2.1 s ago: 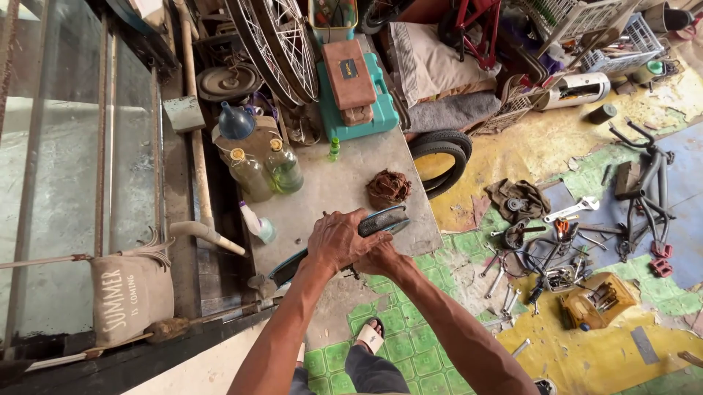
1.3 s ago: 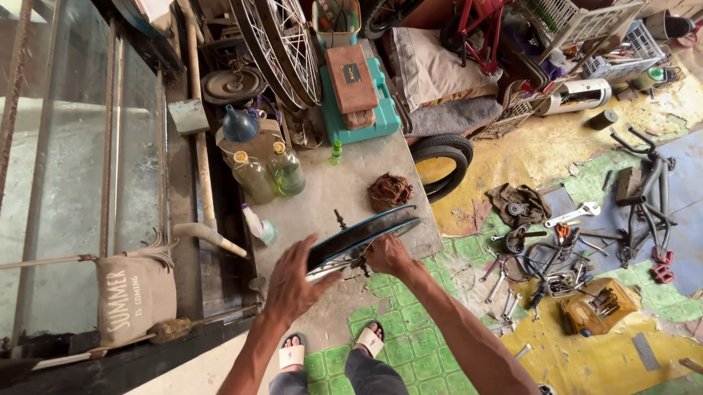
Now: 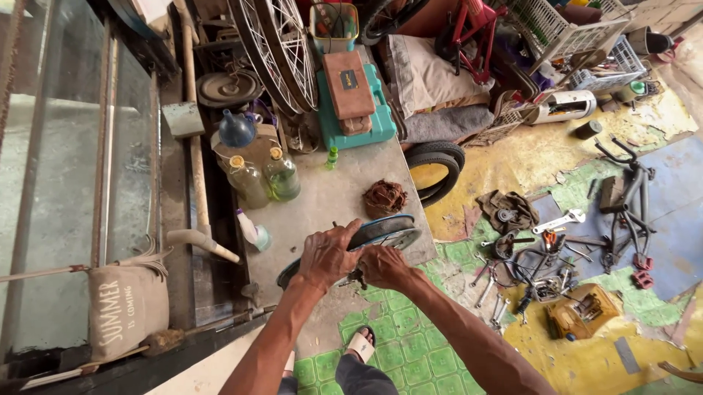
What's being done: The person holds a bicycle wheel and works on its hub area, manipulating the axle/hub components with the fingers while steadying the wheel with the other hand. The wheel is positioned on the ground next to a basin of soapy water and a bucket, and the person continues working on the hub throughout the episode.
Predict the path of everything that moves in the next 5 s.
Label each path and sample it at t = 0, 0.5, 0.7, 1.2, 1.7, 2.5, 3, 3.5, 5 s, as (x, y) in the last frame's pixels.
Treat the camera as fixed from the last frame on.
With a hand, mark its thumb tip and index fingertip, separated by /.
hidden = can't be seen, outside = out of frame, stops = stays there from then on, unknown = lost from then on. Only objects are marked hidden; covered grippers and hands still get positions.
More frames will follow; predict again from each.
left hand: (365, 250)/(362, 224) (366, 249)/(362, 222) (372, 256)/(368, 225) (376, 259)/(370, 227) (351, 270)/(329, 235) (357, 243)/(347, 229) (364, 250)/(356, 233) (372, 254)/(364, 231) (368, 248)/(361, 231)
right hand: (360, 257)/(367, 265) (362, 258)/(368, 265) (365, 262)/(377, 270) (367, 262)/(380, 269) (364, 260)/(366, 254) (375, 258)/(365, 246) (372, 262)/(378, 269) (372, 263)/(380, 268) (369, 258)/(375, 264)

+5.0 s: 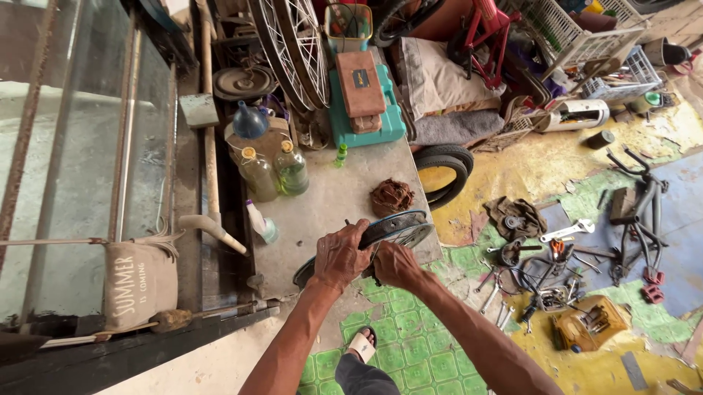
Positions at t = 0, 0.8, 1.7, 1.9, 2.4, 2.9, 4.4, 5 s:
small spoked bicycle wheel with blue-edged rim and sprocket: (364, 250) (367, 254) (367, 251) (368, 249) (368, 249) (371, 251) (375, 241) (365, 242)
small gray scrubbing pad: hidden hidden (401, 256) (397, 252) hidden hidden (389, 239) (371, 241)
left hand: (374, 244)/(366, 226) (383, 248)/(378, 225) (362, 246)/(348, 236) (371, 248)/(359, 237) (379, 250)/(363, 235) (386, 250)/(371, 236) (383, 233)/(357, 227) (362, 219)/(343, 223)
right hand: (374, 255)/(380, 260) (381, 259)/(390, 266) (398, 253)/(397, 243) (389, 246)/(390, 239) (380, 253)/(383, 256) (384, 257)/(390, 262) (382, 231)/(386, 229) (372, 237)/(373, 229)

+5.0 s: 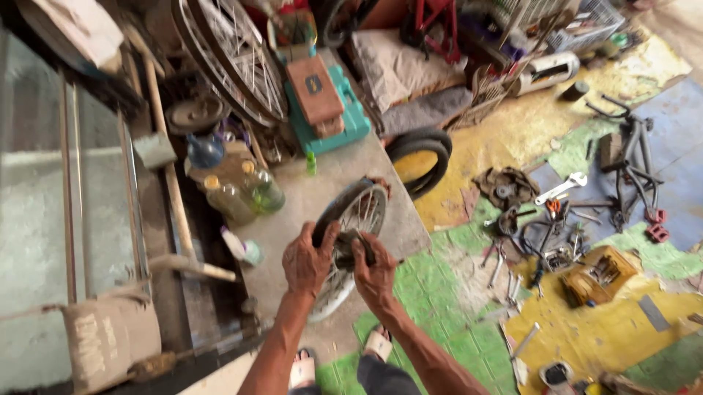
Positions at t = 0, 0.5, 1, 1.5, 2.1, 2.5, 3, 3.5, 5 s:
small spoked bicycle wheel with blue-edged rim and sprocket: (346, 246) (342, 244) (338, 247) (337, 246) (335, 246) (334, 247) (339, 247) (352, 241) outside
small gray scrubbing pad: (351, 244) (339, 271) (326, 299) (333, 319) (332, 313) (343, 311) (351, 309) (384, 277) outside
left hand: (337, 224)/(321, 232) (331, 222)/(312, 231) (324, 219)/(305, 224) (325, 213)/(306, 225) (322, 219)/(304, 234) (323, 224)/(302, 237) (331, 218)/(307, 225) (348, 209)/(326, 215) outside
right hand: (351, 240)/(352, 231) (327, 271)/(325, 258) (319, 292)/(314, 278) (325, 314)/(320, 306) (326, 310)/(331, 317) (335, 309)/(338, 298) (344, 296)/(339, 289) (377, 254)/(377, 255) outside

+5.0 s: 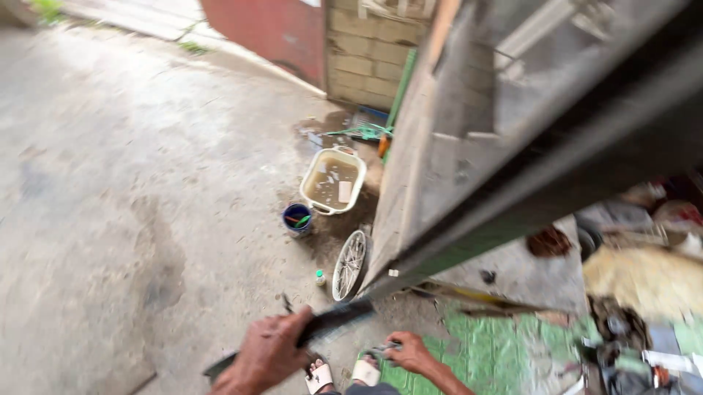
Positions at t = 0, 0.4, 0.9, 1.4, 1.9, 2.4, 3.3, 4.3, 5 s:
small spoked bicycle wheel with blue-edged rim and sprocket: (302, 338) (230, 287) (132, 231) (147, 157) (192, 122) (240, 143) (269, 153) (273, 149) (274, 149)
small gray scrubbing pad: (381, 352) (340, 305) (307, 249) (286, 203) (285, 201) (292, 214) (298, 217) stops
small red-handled brush: hidden hidden hidden (286, 209) (286, 209) (286, 209) (295, 203) (283, 184) (284, 186)
left hand: (307, 352)/(309, 322) (205, 290)/(196, 275) (121, 222)/(112, 217) (134, 151)/(127, 147) (183, 114)/(179, 108) (236, 137)/(232, 133) (276, 145)/(275, 142) (289, 141)/(284, 137) (291, 141)/(289, 137)
right hand: (376, 347)/(376, 336) (334, 303)/(332, 293) (296, 246)/(302, 233) (277, 198)/(286, 192) (281, 198)/(291, 193) (290, 212)/(298, 208) (294, 201)/(297, 202) (282, 185)/(283, 175) (283, 186)/(283, 183)

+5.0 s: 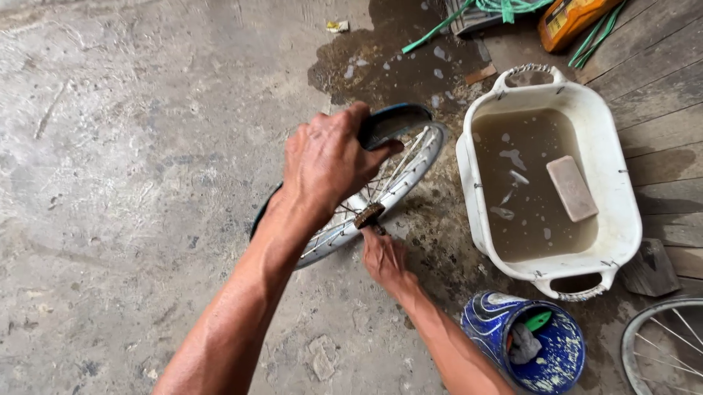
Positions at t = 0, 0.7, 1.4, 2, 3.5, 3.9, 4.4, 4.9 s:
small spoked bicycle wheel with blue-edged rim and sprocket: (351, 192) (356, 194) (359, 192) (360, 190) (357, 189) (359, 185) (365, 184) (360, 181)
small red-handled brush: (370, 232) (369, 232) (367, 232) (381, 227) (372, 224) (385, 226) (387, 226) (393, 214)
left hand: (394, 146)/(369, 130) (406, 151)/(380, 133) (410, 151)/(388, 124) (416, 146)/(395, 121) (397, 123)/(377, 106) (410, 134)/(389, 107) (419, 134)/(403, 110) (413, 127)/(394, 98)
right hand: (366, 233)/(360, 223) (364, 232)/(360, 232) (368, 236)/(359, 216) (379, 224)/(375, 200) (363, 233)/(365, 228) (376, 230)/(375, 215) (387, 231)/(381, 210) (391, 220)/(386, 200)

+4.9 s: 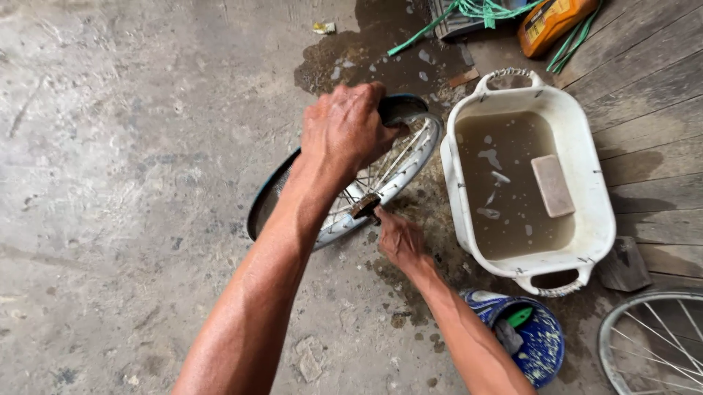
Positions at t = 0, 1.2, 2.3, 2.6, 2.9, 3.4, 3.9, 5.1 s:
small spoked bicycle wheel with blue-edged rim and sprocket: (347, 180) (354, 184) (333, 198) stops
small red-handled brush: (380, 214) (361, 228) (340, 232) (327, 250) (326, 244) (326, 244) (325, 233) (314, 253)
left hand: (399, 127)/(381, 99) (405, 134)/(391, 108) (363, 150)/(341, 141) (362, 152)/(338, 144) (358, 149)/(336, 140) (360, 152)/(335, 145) (361, 154)/(337, 142) (358, 159)/(336, 153)
right hand: (378, 220)/(373, 200) (361, 235)/(360, 201) (337, 243)/(335, 216) (329, 253)/(325, 227) (325, 244)/(321, 236) (325, 250)/(321, 226) (326, 245)/(317, 225) (314, 260)/(308, 232)

